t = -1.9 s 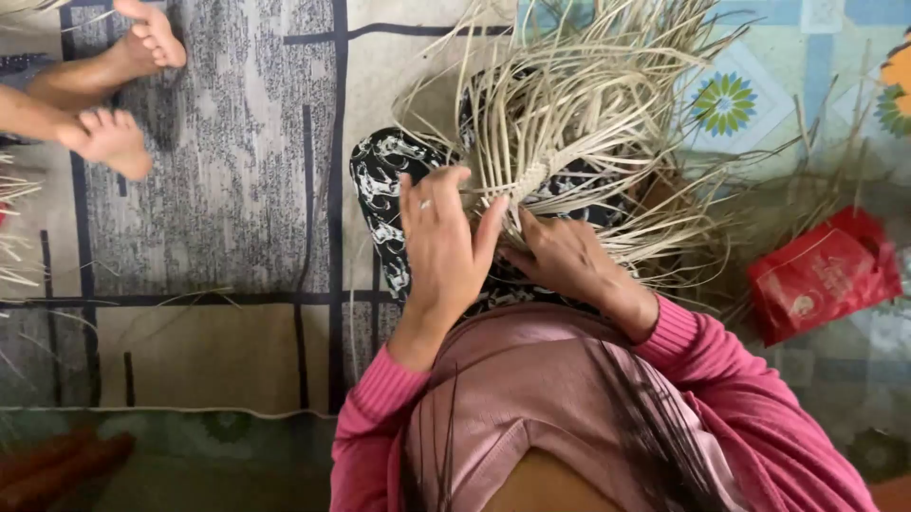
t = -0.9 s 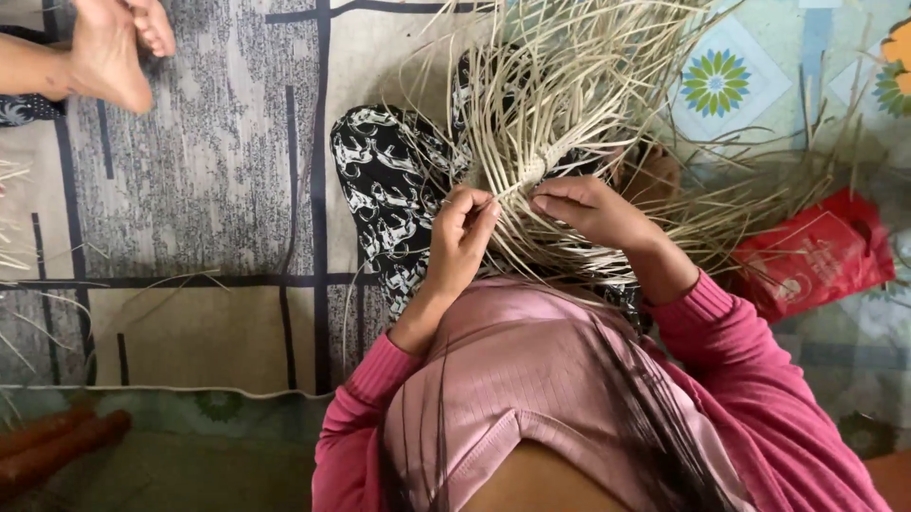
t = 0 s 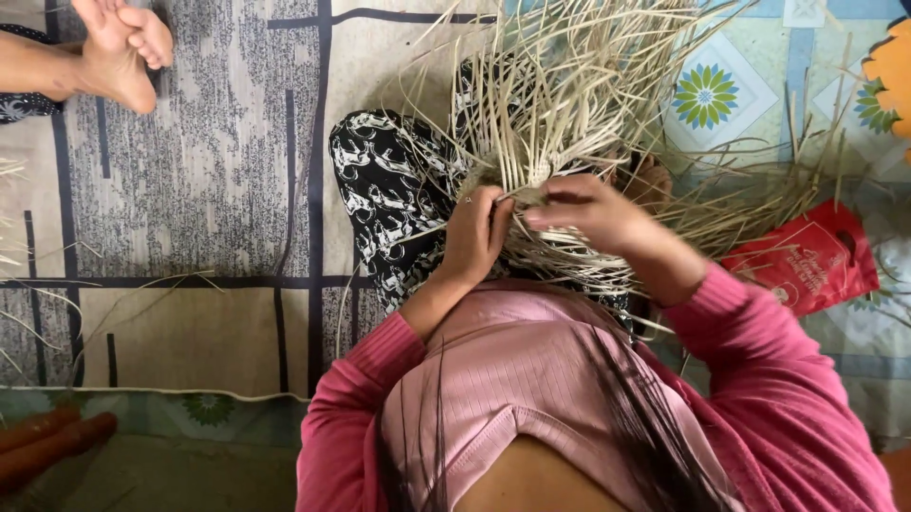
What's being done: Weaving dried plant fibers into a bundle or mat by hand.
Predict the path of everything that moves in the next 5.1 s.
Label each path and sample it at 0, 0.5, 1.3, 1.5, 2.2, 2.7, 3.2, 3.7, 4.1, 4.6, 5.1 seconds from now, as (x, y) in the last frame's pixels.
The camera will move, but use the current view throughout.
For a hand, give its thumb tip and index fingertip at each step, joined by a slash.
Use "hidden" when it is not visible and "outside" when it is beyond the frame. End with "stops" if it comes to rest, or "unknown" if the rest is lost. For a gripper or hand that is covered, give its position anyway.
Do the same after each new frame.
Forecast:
partly woven bundle of dried plant fibers: (547, 156) (542, 158) (544, 169) (547, 165) (541, 161) (537, 159) (532, 158) (528, 161) (537, 166) stops
left hand: (512, 202)/(506, 198) (503, 173)/(502, 188) (499, 210)/(491, 218) (503, 208)/(496, 208) (503, 203)/(494, 208) (497, 209)/(497, 216) (492, 213)/(498, 219) (492, 227)/(496, 228) (495, 225)/(497, 227) (503, 223)/(499, 221) (476, 228)/(484, 222)
right hand: (544, 219)/(540, 215) (599, 216)/(591, 216) (621, 262)/(624, 271) (597, 281)/(613, 288) (541, 235)/(531, 186) (516, 211)/(516, 199) (504, 232)/(498, 211) (502, 218)/(498, 203) (504, 237)/(499, 234) (506, 218)/(501, 210) (502, 241)/(502, 234)

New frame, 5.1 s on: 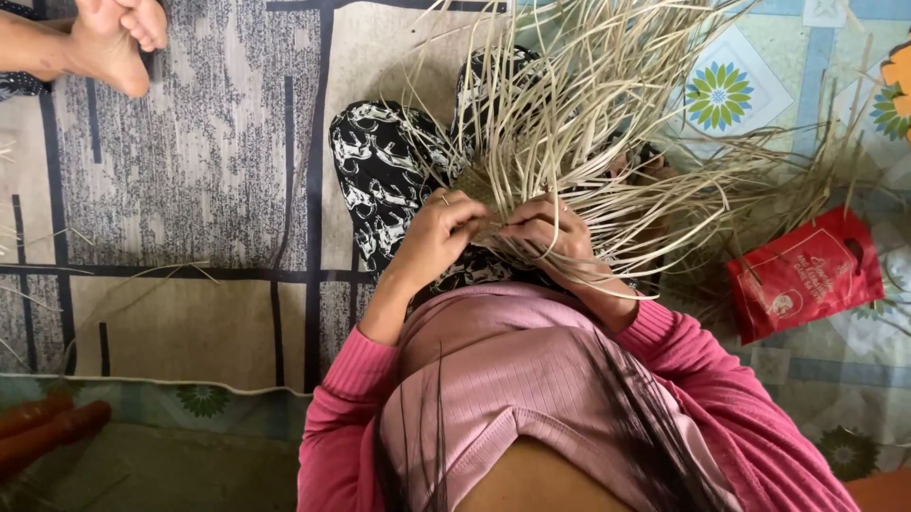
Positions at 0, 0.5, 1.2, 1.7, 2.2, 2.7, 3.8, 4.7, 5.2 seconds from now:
left hand: (480, 224)/(488, 219) (496, 235)/(488, 232) (489, 224)/(495, 221) (495, 218)/(491, 206) (502, 222)/(498, 221) (512, 234)/(508, 230) (498, 218)/(504, 223) (498, 217)/(510, 214) (512, 223)/(512, 215)
right hand: (507, 240)/(507, 232) (509, 234)/(506, 227) (500, 222)/(498, 210) (505, 236)/(498, 231) (511, 213)/(505, 201) (500, 214)/(505, 210) (523, 214)/(514, 201) (517, 213)/(514, 205) (521, 222)/(513, 199)

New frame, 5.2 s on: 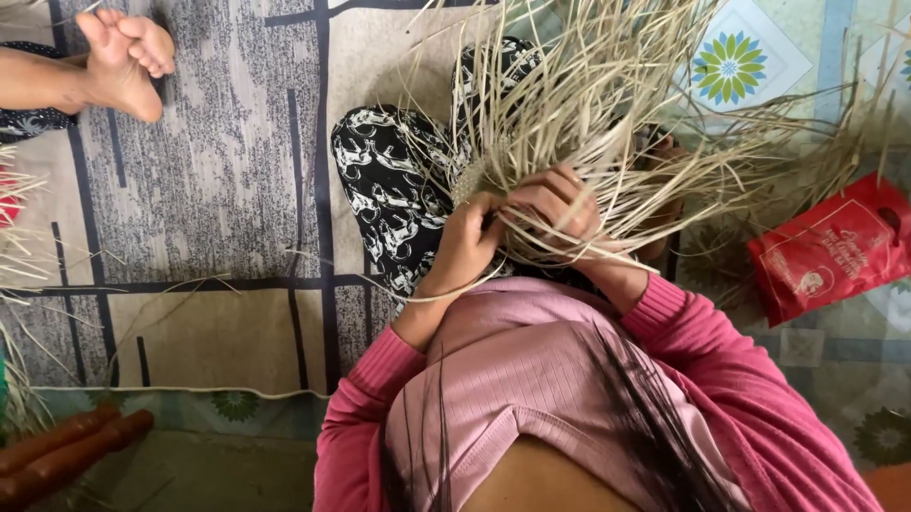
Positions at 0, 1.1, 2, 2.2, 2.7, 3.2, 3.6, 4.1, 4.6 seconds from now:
partly woven bundle of dried plant fibers: (541, 151) (543, 152) (541, 157) (560, 161) (566, 145) (564, 145) (576, 147) (576, 153) (536, 186)
left hand: (510, 220)/(509, 211) (507, 212)/(514, 201) (493, 192)/(506, 194) (492, 177)/(507, 186) (515, 170)/(515, 189) (504, 174)/(507, 180) (531, 170)/(525, 184) (526, 189)/(523, 174) (352, 107)/(368, 121)
right hand: (515, 219)/(507, 196) (521, 199)/(514, 189) (544, 219)/(535, 210) (506, 240)/(506, 213) (562, 167)/(548, 140) unknown

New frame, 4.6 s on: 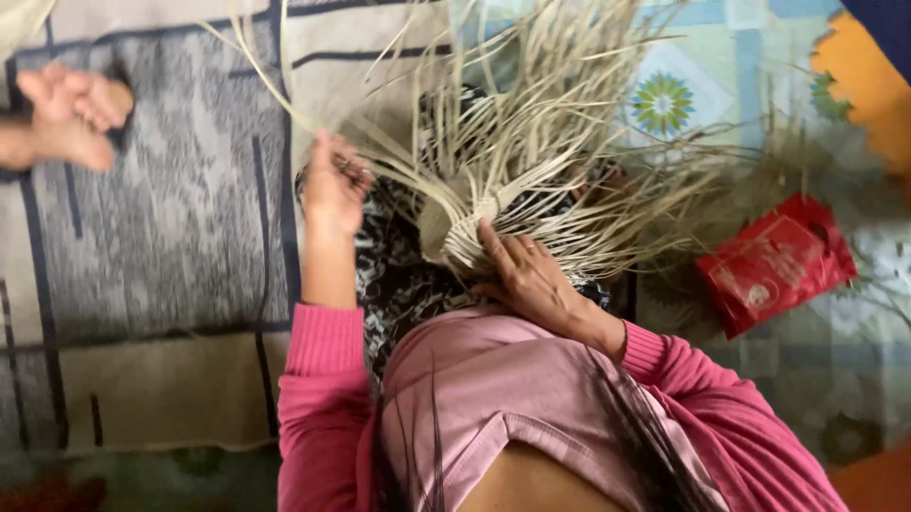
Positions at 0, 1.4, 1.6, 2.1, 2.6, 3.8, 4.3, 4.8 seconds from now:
partly woven bundle of dried plant fibers: (501, 199) (500, 171) (502, 169) (520, 160) (527, 159) (490, 170) (488, 176) (488, 177)
left hand: (324, 129)/(340, 142) (483, 204)/(482, 175) (482, 186)/(479, 144) (493, 181)/(471, 158) outside (477, 195)/(474, 195) (304, 216)/(300, 220) (334, 210)/(328, 197)
right hand: (480, 283)/(483, 219) (491, 203)/(492, 201) (492, 203)/(494, 202) (499, 199)/(499, 195) (504, 198)/(498, 186) (485, 202)/(480, 202) (480, 200)/(476, 202) (476, 222)/(484, 194)

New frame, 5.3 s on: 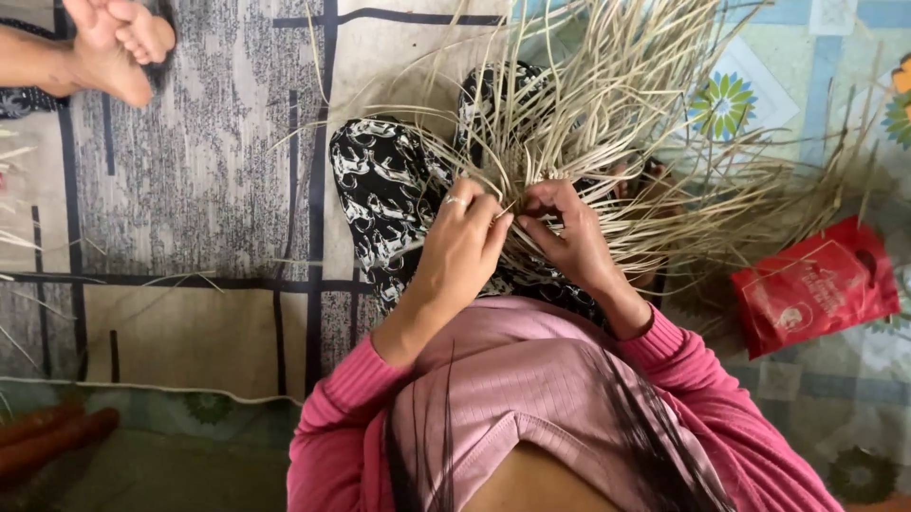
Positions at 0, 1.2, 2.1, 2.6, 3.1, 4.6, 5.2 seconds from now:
partly woven bundle of dried plant fibers: (541, 168) (544, 187) (540, 190) (565, 184) (567, 179) (573, 185) (563, 169)
left hand: (504, 209)/(496, 216) (508, 207)/(514, 195) (504, 217)/(496, 218) (528, 229)/(525, 227) (532, 222)/(523, 227) (531, 201)/(516, 220) (537, 207)/(525, 210)
right hand: (518, 218)/(528, 190) (632, 33)/(637, 21) (547, 164)/(544, 152) (541, 243)/(543, 245) (545, 232)/(549, 244) (844, 121)/(852, 103) (568, 225)/(564, 197)

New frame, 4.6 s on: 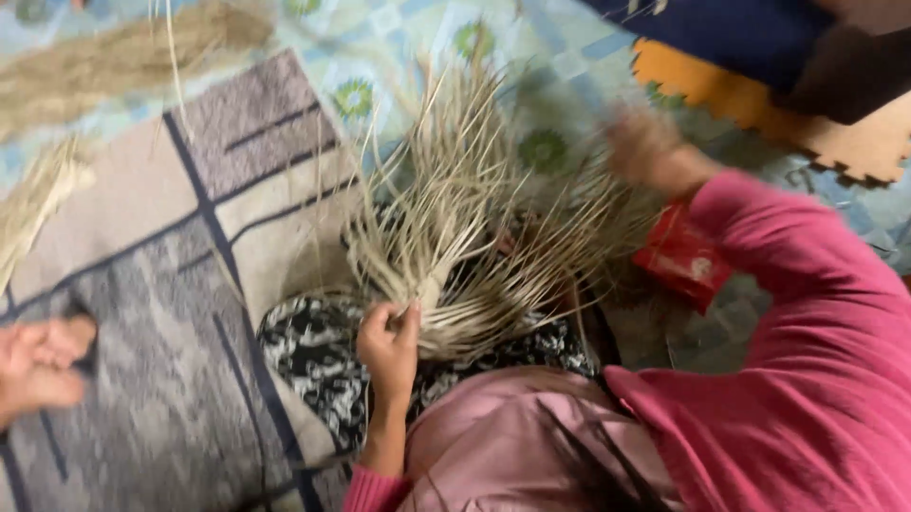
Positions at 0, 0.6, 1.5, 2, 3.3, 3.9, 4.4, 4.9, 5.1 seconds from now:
partly woven bundle of dried plant fibers: (438, 276) (423, 269) (421, 270) (413, 273) (437, 260) (445, 258) (440, 257) (432, 266) (425, 277)
right hand: (618, 132)/(613, 121) (450, 308)/(437, 288) (425, 313)/(416, 314) (415, 320)/(416, 318) (423, 316)/(424, 316) (429, 320)/(431, 323) (422, 308)/(418, 300) (427, 326)/(417, 317) (422, 323)/(421, 324)

